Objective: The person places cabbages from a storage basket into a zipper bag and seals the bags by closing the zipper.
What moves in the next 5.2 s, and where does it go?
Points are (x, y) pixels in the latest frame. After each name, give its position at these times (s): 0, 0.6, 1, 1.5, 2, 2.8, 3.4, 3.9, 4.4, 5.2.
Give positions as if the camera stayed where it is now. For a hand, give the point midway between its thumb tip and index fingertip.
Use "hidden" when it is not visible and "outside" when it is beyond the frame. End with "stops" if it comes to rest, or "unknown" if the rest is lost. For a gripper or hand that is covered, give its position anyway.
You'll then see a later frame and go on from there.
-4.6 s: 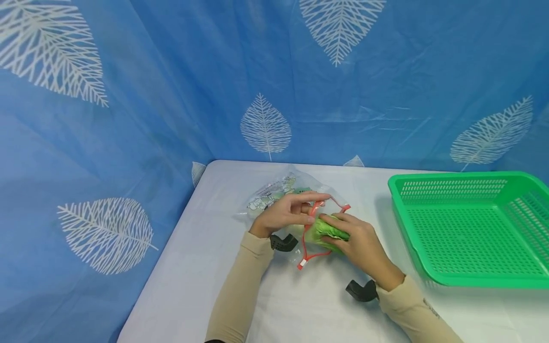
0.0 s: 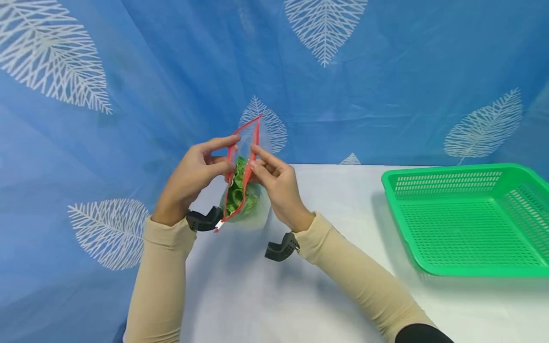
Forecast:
clear printed zipper bag with red seal: (243, 181) (285, 203) (288, 217) stops
green and white cabbage: (242, 193) (285, 211) (292, 228) stops
left hand: (242, 150) (299, 181) (332, 206) (338, 205) (332, 196) (307, 256) (322, 265) stops
right hand: (255, 153) (307, 184) (341, 213) (348, 233) (340, 251) (323, 266) (323, 267) (323, 268) (328, 255) (335, 225)

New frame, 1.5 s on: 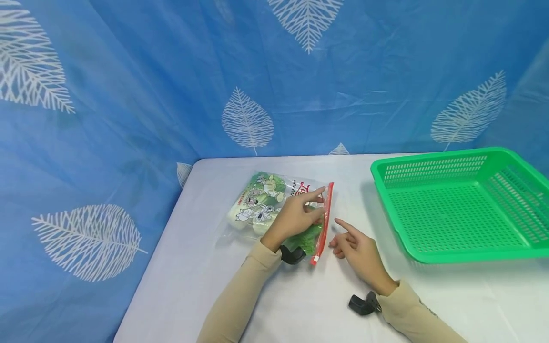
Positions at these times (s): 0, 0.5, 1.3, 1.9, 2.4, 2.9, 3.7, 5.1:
left hand: (327, 199) (321, 190) (297, 253) (313, 261) stops
right hand: (338, 227) (330, 246) (314, 262) (314, 263) (314, 264) (319, 251) (326, 219) (328, 180)

